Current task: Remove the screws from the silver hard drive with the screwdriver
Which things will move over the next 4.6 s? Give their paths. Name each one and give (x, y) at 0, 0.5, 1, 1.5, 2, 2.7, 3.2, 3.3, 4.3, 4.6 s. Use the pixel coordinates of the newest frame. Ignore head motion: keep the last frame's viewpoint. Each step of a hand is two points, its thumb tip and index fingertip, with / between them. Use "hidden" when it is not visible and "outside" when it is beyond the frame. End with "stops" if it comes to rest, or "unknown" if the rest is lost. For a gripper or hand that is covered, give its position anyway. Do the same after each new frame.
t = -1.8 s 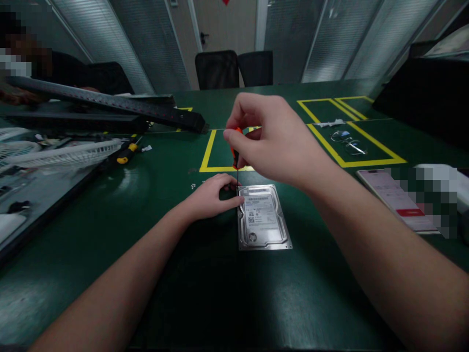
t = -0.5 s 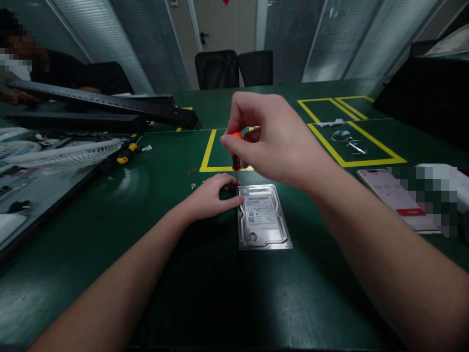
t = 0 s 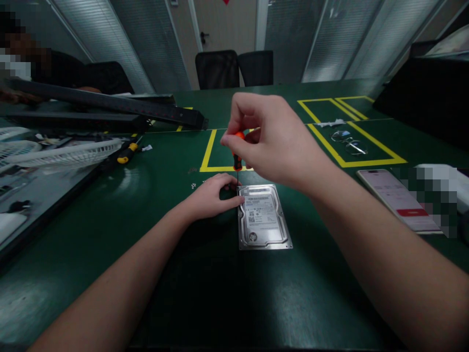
left hand: (245, 199)/(241, 189) (245, 199)/(241, 190) (245, 200)/(240, 190) (245, 200)/(240, 190) (244, 198)/(241, 190) (234, 181)/(240, 189) (237, 194)/(242, 189) (243, 197)/(243, 189) stops
right hand: (225, 141)/(236, 140) (229, 133)/(230, 135) (227, 131)/(229, 133) (226, 133)/(233, 134) (227, 134)/(234, 135) (230, 134)/(239, 136) (226, 138)/(233, 138) (223, 138)/(232, 137) (228, 137)/(237, 135) (226, 138)/(238, 137)

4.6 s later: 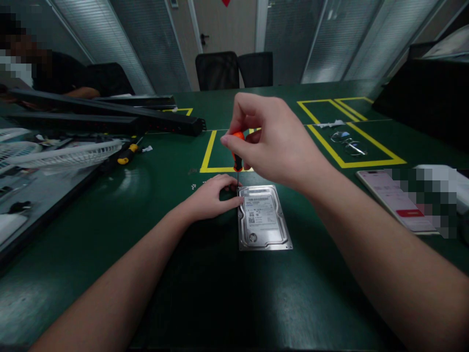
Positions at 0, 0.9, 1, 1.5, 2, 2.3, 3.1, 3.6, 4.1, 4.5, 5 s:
right hand: (227, 139)/(239, 138) (226, 134)/(233, 135) (228, 132)/(232, 136) (232, 131)/(233, 135) (228, 133)/(236, 136) (229, 133)/(238, 135) (227, 136)/(238, 137) (228, 136)/(231, 138) stops

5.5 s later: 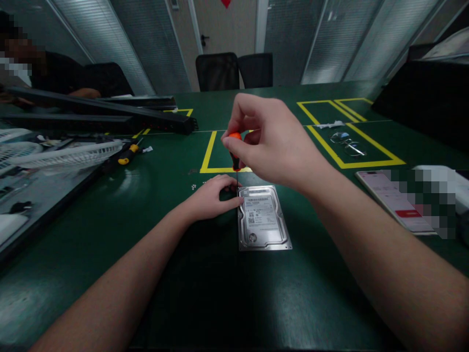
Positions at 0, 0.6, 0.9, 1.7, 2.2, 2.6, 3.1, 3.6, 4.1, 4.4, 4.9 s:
right hand: (229, 141)/(235, 138) (228, 140)/(235, 140) (231, 137)/(228, 137) (226, 141)/(229, 137) (229, 140)/(231, 139) (227, 138)/(230, 137) (231, 136)/(225, 134) (228, 137)/(231, 136) (229, 141)/(234, 138) stops

